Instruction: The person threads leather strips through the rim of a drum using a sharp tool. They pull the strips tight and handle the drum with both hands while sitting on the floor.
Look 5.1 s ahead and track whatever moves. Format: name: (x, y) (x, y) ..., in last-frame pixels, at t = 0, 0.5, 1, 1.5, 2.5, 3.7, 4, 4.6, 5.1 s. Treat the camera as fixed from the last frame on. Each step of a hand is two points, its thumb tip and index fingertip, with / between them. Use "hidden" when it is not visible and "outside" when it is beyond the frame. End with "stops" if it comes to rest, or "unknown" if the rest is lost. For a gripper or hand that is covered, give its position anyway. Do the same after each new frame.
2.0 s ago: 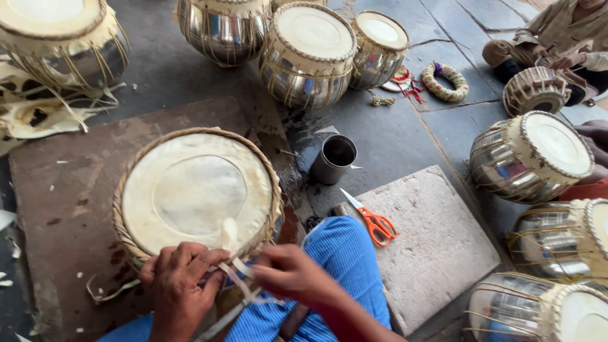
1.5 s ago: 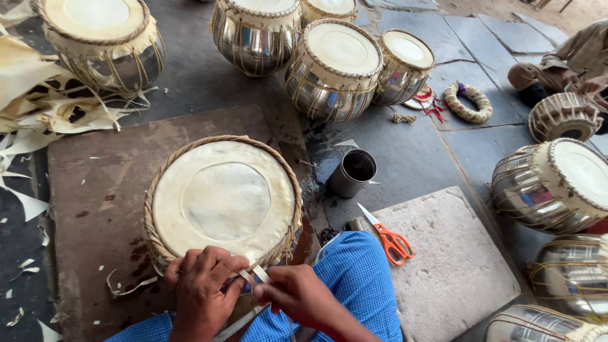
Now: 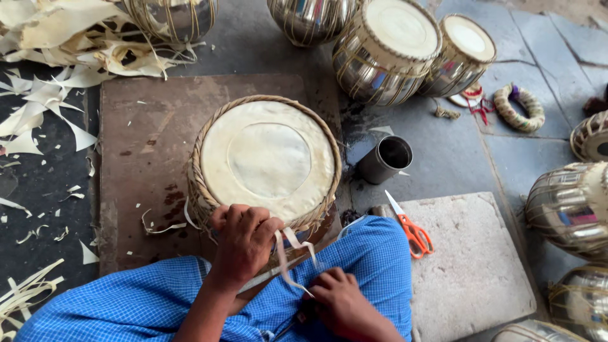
steel tabla drum with braided rim: (266, 171) (260, 172) (255, 163) (257, 161) (257, 156) (265, 167) (272, 187) (273, 193) (273, 199)
awl with dark wooden handle: (306, 312) (336, 252) (319, 194) (321, 192) (312, 177) (302, 198) (300, 266) (314, 286) (314, 288)
pale leather strip: (284, 266) (248, 62) (235, 60) (229, 84) (242, 91) (310, 93) (356, 191) (327, 269) (300, 235)
pale leather strip: (304, 247) (280, 69) (267, 115) (262, 118) (265, 119) hidden hidden (354, 232) hidden
left hand: (278, 230)/(283, 224) (270, 135)/(249, 147) (274, 138)/(262, 133) (292, 158)/(260, 139) (287, 154)/(258, 135) (296, 156)/(284, 147) (299, 206)/(295, 202) (297, 241)/(297, 236) (314, 258)/(305, 231)
right hand: (321, 310)/(311, 298) (335, 267)/(329, 243) (322, 212)/(328, 180) (323, 216)/(326, 180) (315, 197)/(320, 168) (293, 233)/(311, 184) (333, 247)/(339, 219) (351, 300)/(334, 297) (313, 239)/(320, 233)

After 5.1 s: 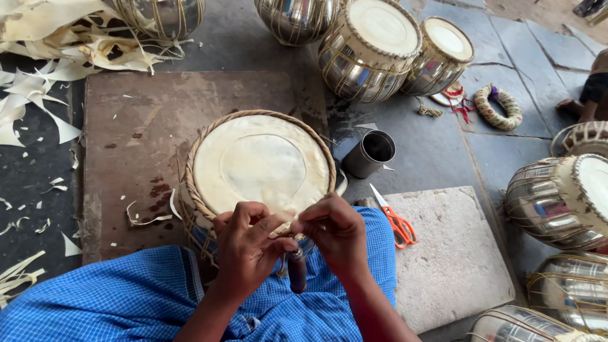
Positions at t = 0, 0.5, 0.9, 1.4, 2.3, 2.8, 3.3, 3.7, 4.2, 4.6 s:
steel tabla drum with braided rim: (258, 185) (258, 182) (257, 183) (256, 182) (257, 176) (253, 159) (253, 157) (257, 173) (260, 173) (259, 166)
awl with dark wooden handle: (296, 266) (297, 266) (296, 268) (296, 268) (297, 257) (291, 186) (334, 252) (314, 321) (300, 290) (300, 290)
pale leather strip: (285, 220) (280, 209) (282, 219) (302, 231) (312, 216) (321, 149) (312, 108) (323, 226) (299, 209) (308, 222)
left hand: (298, 242)/(290, 216) (295, 236)/(288, 228) (301, 243)/(289, 233) (292, 227)/(280, 228) (294, 207)/(285, 210) (280, 141)/(268, 119) (269, 133)/(265, 125) (287, 202)/(288, 197) (293, 214)/(289, 184) (289, 205)/(289, 199)
right hand: (298, 225)/(304, 219) (305, 234)/(314, 209) (303, 239)/(299, 205) (323, 223)/(330, 194) (290, 280)/(308, 249) (281, 203)/(287, 189) (317, 264)/(332, 234) (312, 327)/(302, 311) (303, 216)/(311, 213) (314, 238)/(321, 237)

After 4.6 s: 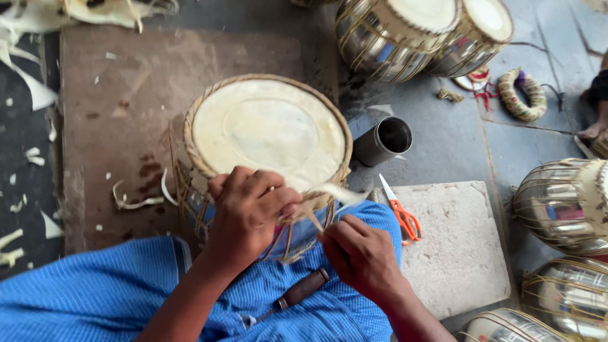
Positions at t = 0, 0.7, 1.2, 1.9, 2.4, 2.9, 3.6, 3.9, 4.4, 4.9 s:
steel tabla drum with braided rim: (264, 160) (260, 164) (258, 158) (256, 156) (258, 155) (258, 154) (255, 154) (264, 161) (266, 182) (265, 179)
awl with dark wooden handle: (300, 290) (292, 301) (353, 248) (356, 237) (363, 236) (358, 228) (323, 218) (309, 242) (315, 297) (313, 295)
pale leather strip: (314, 221) (263, 256) (249, 253) (293, 250) (286, 248) (286, 247) (255, 258) (270, 277) (275, 299) (278, 302)
pale leather strip: (337, 192) (336, 187) (302, 83) (317, 100) (330, 96) (330, 131) (328, 132) (339, 166) (313, 237) (323, 255)
left hand: (296, 206)/(297, 200) (299, 177)/(295, 173) (287, 141)/(269, 146) (306, 177)/(278, 147) (317, 187)/(295, 162) (328, 185)/(296, 167) (317, 178)/(287, 166) (308, 191)/(297, 189) (301, 232)/(300, 221) (297, 219)/(287, 216)
right hand: (320, 239)/(328, 240) (292, 297)/(288, 282) (347, 266)/(356, 225) (353, 255)/(359, 214) (358, 253)/(362, 210) (364, 239)/(352, 209) (316, 234)/(328, 198) (296, 250)/(317, 210) (315, 252)/(321, 245) (371, 301)/(359, 301)

